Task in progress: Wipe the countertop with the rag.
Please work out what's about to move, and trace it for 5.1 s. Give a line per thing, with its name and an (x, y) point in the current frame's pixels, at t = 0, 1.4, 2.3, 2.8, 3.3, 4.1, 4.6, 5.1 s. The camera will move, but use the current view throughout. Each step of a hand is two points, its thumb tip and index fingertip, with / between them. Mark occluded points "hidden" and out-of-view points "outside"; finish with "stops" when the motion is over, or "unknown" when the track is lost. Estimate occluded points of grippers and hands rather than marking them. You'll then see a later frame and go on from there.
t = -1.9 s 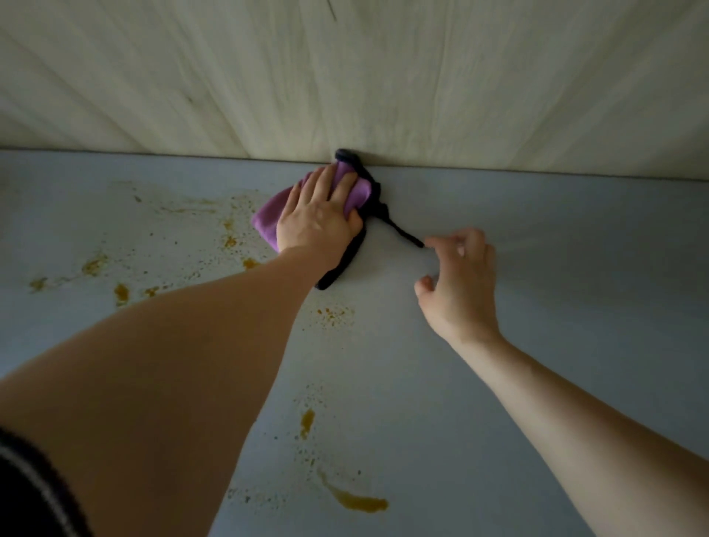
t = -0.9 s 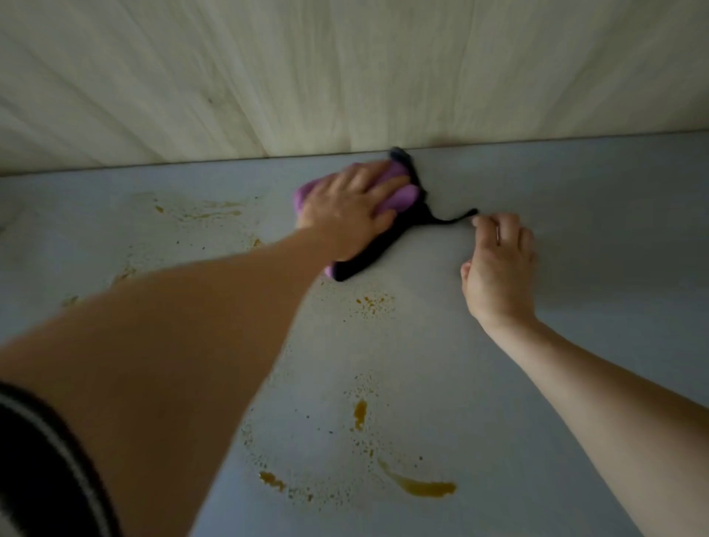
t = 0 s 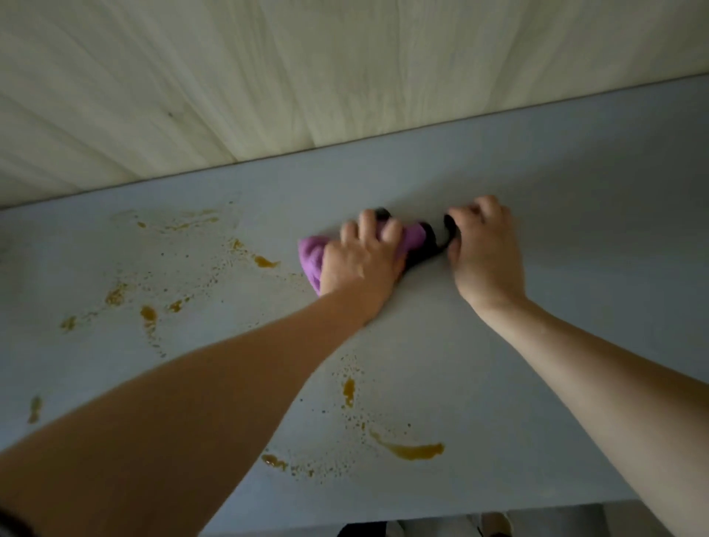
purple rag with black trim: (363, 250) (317, 260) (407, 388) (399, 404) (348, 417) (489, 443) (361, 466) (288, 474)
left hand: (399, 245)/(380, 233) (356, 244)/(337, 221) (449, 394)/(425, 379) (448, 409)/(418, 389) (375, 425)/(359, 419) (254, 515)/(257, 469) (220, 501)/(223, 466) (217, 501)/(224, 467)
right hand: (464, 236)/(454, 216) (489, 307)/(483, 283) (537, 392)/(528, 361) (587, 445)/(562, 402) (582, 478)/(556, 423) (487, 475)/(489, 414) (372, 499)/(353, 446) (284, 501)/(269, 451)

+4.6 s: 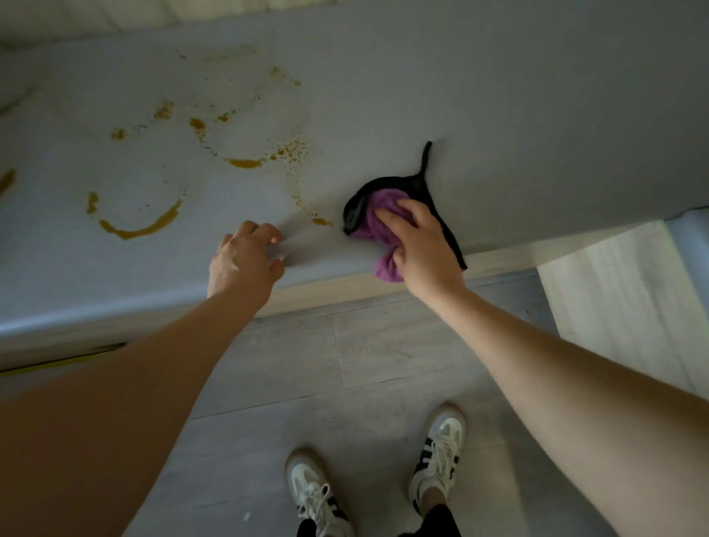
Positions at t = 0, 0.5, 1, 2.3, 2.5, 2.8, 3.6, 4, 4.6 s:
purple rag with black trim: (393, 219) (335, 227) (324, 231) (303, 235) (299, 231) (308, 227) (335, 232) (307, 201) (342, 235)
left hand: (277, 257)/(275, 236) (273, 258)/(276, 237) (271, 255)/(272, 236) (268, 254)/(265, 249) (267, 234)/(263, 241) (270, 189)/(283, 197) (298, 241)/(303, 240) (272, 229)/(283, 197) (301, 224)/(307, 228)
right hand: (403, 244)/(386, 205) (332, 250)/(319, 212) (310, 258)/(301, 215) (312, 247)/(293, 226) (305, 241)/(288, 204) (311, 181)/(274, 181) (351, 196)/(330, 178) (352, 216)/(328, 183) (374, 211)/(365, 196)

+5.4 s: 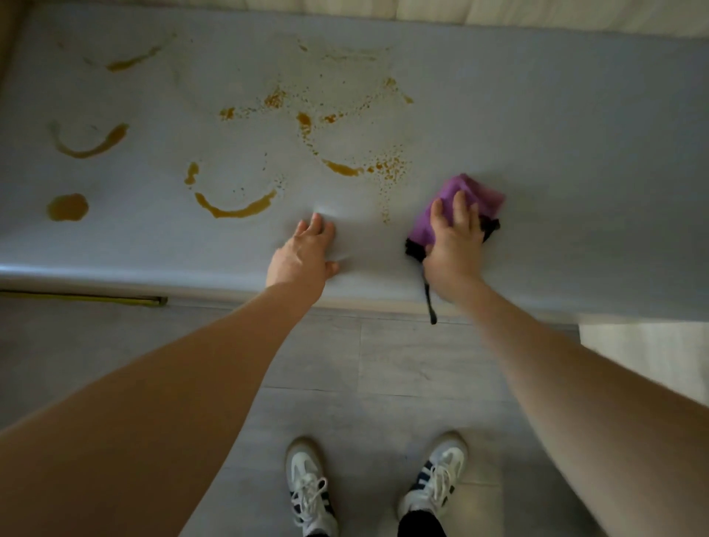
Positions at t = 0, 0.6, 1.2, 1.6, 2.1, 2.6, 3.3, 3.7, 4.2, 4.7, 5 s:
purple rag with black trim: (454, 216) (410, 234) (358, 228) (416, 175) (406, 164) (392, 161) (423, 71) (394, 98) (424, 56) (376, 42) (414, 35)
left hand: (334, 257)/(329, 216) (335, 258)/(328, 218) (337, 259)/(323, 225) (335, 258)/(327, 222) (324, 203)/(325, 195) (345, 134)/(354, 107) (350, 130)/(347, 107) (352, 129)/(348, 108) (337, 95)/(329, 69) (333, 100)/(329, 71) (332, 98)/(331, 67)
right hand: (428, 241)/(439, 192) (382, 269)/(391, 217) (339, 265)/(340, 216) (398, 201)/(400, 160) (398, 199)/(387, 145) (400, 187)/(376, 141) (416, 106)/(405, 56) (389, 135)/(372, 83) (436, 88)/(421, 33) (387, 68)/(378, 26) (414, 60)/(411, 21)

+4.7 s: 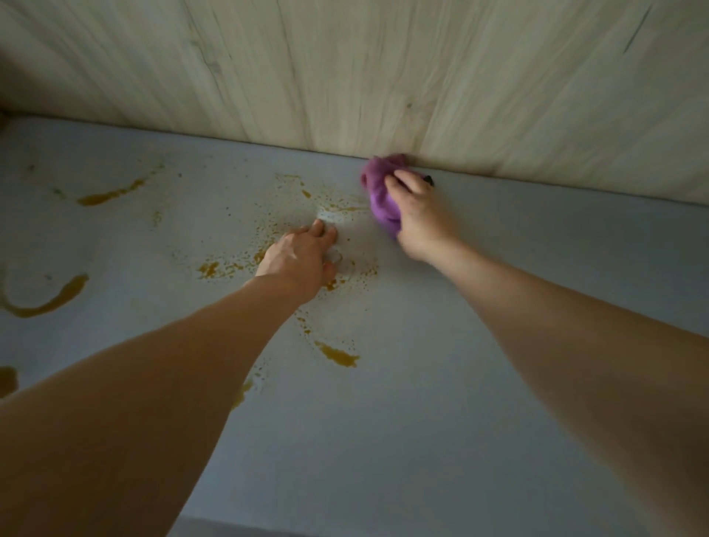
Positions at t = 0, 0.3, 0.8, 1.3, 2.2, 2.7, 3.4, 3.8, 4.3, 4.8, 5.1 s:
purple rag with black trim: (390, 190) (434, 188) (406, 182) (389, 182) (352, 218) (331, 244) (350, 264) (369, 266) (380, 279) (377, 302) (336, 332)
left hand: (335, 257)/(334, 217) (334, 254)/(336, 214) (324, 251)/(331, 213) (281, 255)/(283, 216) (288, 255)/(288, 220) (291, 247)/(286, 212) (288, 297)/(292, 269) (282, 311)/(288, 282) (285, 312)/(286, 283) (288, 313)/(293, 278) (289, 316)/(292, 282)
right hand: (401, 220)/(393, 173) (433, 215)/(431, 172) (420, 219)/(406, 168) (403, 216)/(388, 161) (364, 238)/(342, 200) (337, 259)/(316, 228) (364, 283)/(333, 246) (375, 287)/(363, 242) (390, 304)/(376, 253) (381, 323)/(369, 276) (343, 355)/(327, 308)

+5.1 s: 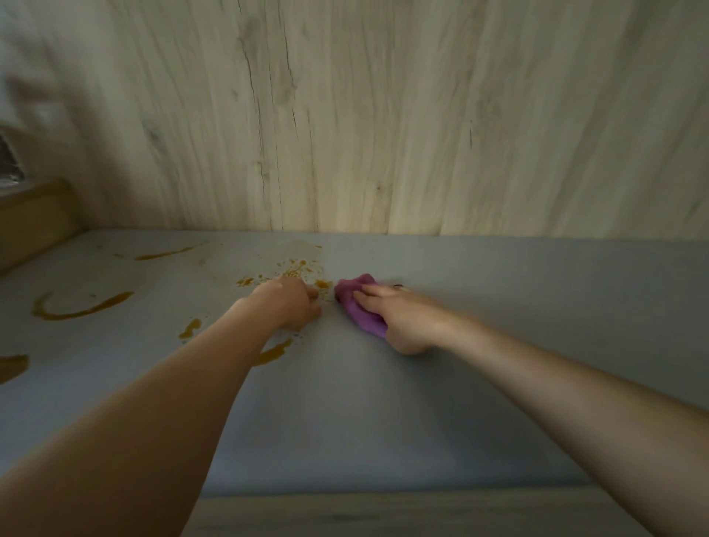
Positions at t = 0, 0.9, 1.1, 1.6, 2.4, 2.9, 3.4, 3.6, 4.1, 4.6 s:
purple rag with black trim: (362, 303) (385, 301) (346, 314) (367, 318) (269, 410) (235, 385) (251, 365) (269, 351) (265, 345) (308, 292)
left hand: (318, 301)/(316, 289) (247, 344)/(253, 320) (251, 351)/(250, 330) (248, 349)/(247, 335) (211, 375)/(217, 338) (208, 388)/(210, 372) (211, 387)/(203, 369) (211, 386)/(207, 363) (222, 319)/(228, 309) (254, 314)/(249, 295)
right hand: (371, 321)/(351, 287) (393, 320)/(377, 282) (355, 340)/(334, 293) (373, 342)/(356, 302) (292, 449)/(261, 376) (245, 423)/(227, 361) (249, 392)/(240, 337) (283, 374)/(260, 322) (282, 358)/(260, 320) (310, 305)/(297, 276)

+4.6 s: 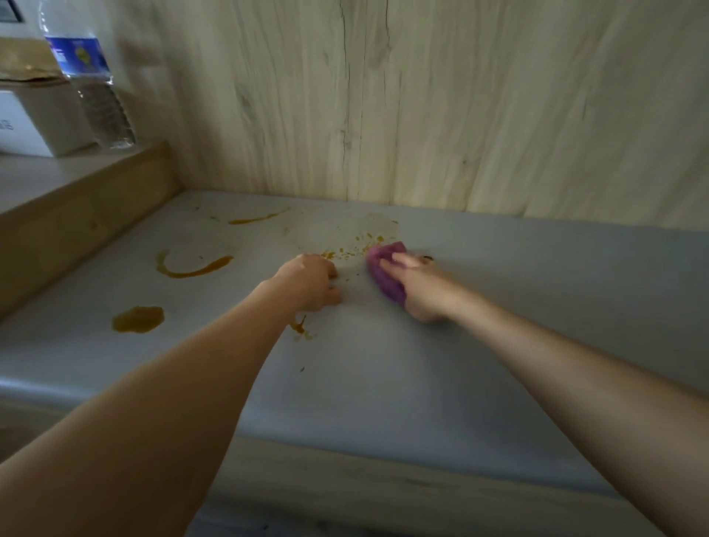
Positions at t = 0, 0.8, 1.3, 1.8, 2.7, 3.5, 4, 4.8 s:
purple rag with black trim: (388, 270) (389, 259) (374, 273) (367, 276) (394, 217) (437, 209) (400, 208) (381, 204)
left hand: (339, 288)/(332, 268) (339, 285)/(334, 268) (338, 287)/(330, 273) (340, 282)/(333, 271) (345, 235)/(343, 219) stops
right hand: (390, 283)/(378, 253) (400, 276)/(384, 244) (390, 285)/(367, 256) (369, 291)/(358, 259) (394, 227)/(393, 213) (442, 214)/(445, 220) (404, 209)/(409, 218) (380, 202)/(388, 212)

